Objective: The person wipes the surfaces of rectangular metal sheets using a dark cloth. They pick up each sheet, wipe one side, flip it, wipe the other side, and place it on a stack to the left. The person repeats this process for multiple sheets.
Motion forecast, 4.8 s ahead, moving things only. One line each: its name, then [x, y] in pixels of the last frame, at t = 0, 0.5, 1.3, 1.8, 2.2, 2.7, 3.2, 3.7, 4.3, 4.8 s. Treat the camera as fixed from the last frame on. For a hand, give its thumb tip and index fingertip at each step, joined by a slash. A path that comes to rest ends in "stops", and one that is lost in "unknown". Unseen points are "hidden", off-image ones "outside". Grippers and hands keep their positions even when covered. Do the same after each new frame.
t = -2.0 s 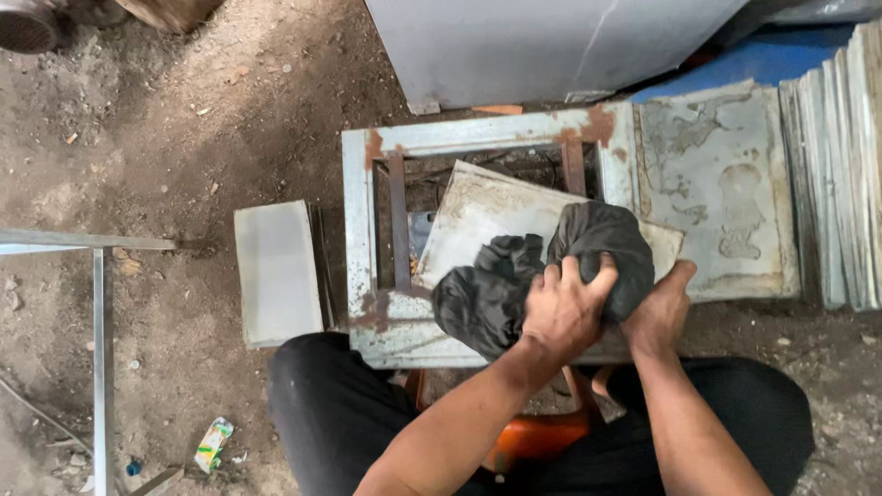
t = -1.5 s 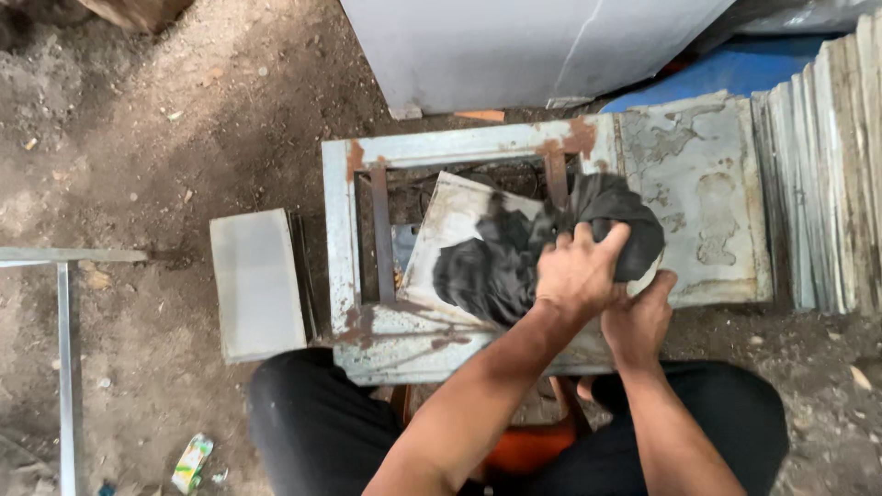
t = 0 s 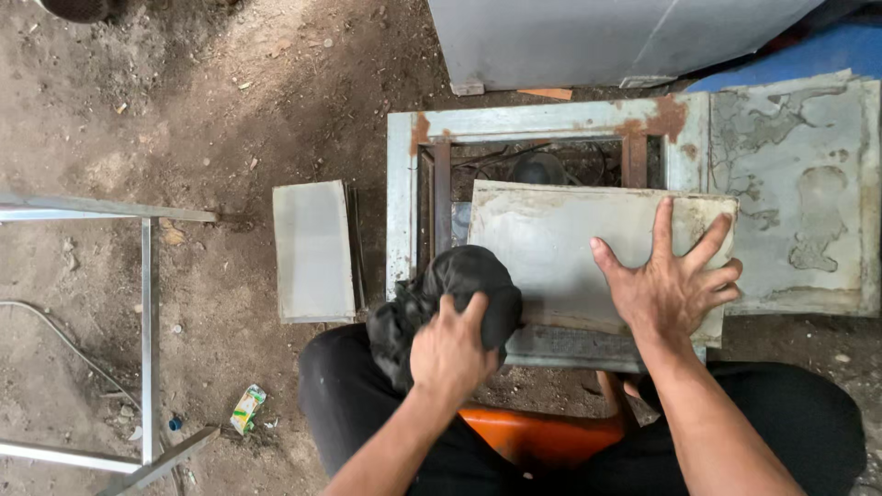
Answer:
dark grey cloth: [448, 306] [445, 279] [471, 283] [501, 226] [476, 310] [482, 342] [487, 284] [512, 217] [411, 322] [492, 280]
rectangular metal sheet: [599, 262] [593, 261] [614, 241] [610, 246] [609, 248] [608, 250] [616, 248] [613, 248] [608, 245] [611, 271]
left hand: [489, 349]/[481, 297] [501, 306]/[472, 271] [502, 342]/[506, 285] [553, 239]/[561, 195] [529, 342]/[538, 307] [519, 394]/[534, 355] [515, 330]/[523, 284] [552, 222]/[560, 191] [398, 326]/[377, 311] [578, 332]/[596, 278]
right hand: [596, 248]/[666, 202] [590, 247]/[655, 200] [601, 229]/[697, 171] [597, 245]/[680, 171] [599, 245]/[680, 172] [597, 247]/[671, 175] [599, 244]/[680, 171] [599, 249]/[676, 172] [521, 278]/[579, 224] [629, 259]/[682, 219]

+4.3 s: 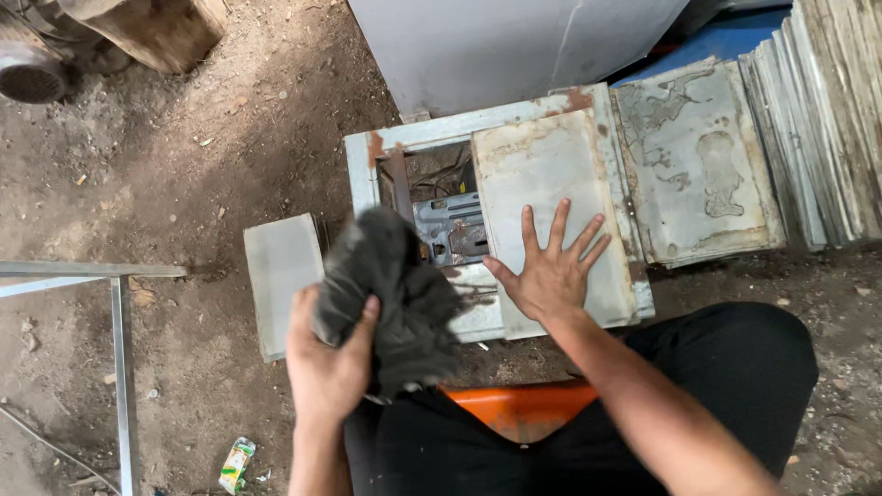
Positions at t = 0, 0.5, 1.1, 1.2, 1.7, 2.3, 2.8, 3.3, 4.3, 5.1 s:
dark grey cloth: [389, 300] [459, 269] [494, 316] [437, 306] [443, 278] [443, 244] [394, 275] [421, 259] [456, 225] [447, 252]
rectangular metal sheet: [554, 223] [562, 247] [558, 252] [563, 249] [563, 246] [569, 247] [561, 231] [573, 244] [573, 249] [573, 253]
left hand: [378, 304]/[357, 295] [542, 301]/[548, 249] [546, 352]/[559, 314] [477, 330]/[480, 299] [482, 272]/[479, 250] [476, 214]/[474, 189] [408, 283]/[399, 238] [489, 260]/[500, 238] [487, 272]/[501, 246] [479, 322]/[491, 297]
right hand: [485, 265]/[527, 210] [574, 232]/[611, 192] [571, 234]/[608, 194] [571, 237]/[609, 197] [570, 241]/[606, 201] [570, 241]/[607, 198] [552, 188]/[605, 123] [552, 216]/[599, 163] [566, 203]/[595, 160] [589, 196]/[626, 158]

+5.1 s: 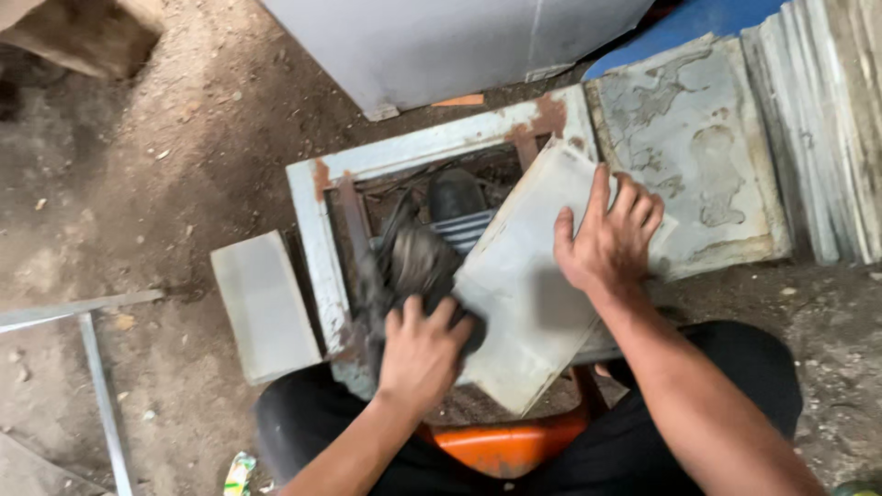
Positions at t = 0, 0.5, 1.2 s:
dark grey cloth: [413, 282] [345, 344] [398, 371]
rectangular metal sheet: [551, 276] [547, 263] [565, 254]
left hand: [451, 359]/[464, 329] [409, 372]/[406, 333] [435, 438]/[435, 401]
right hand: [566, 211]/[607, 166] [611, 195]/[687, 164] [676, 172]/[695, 167]

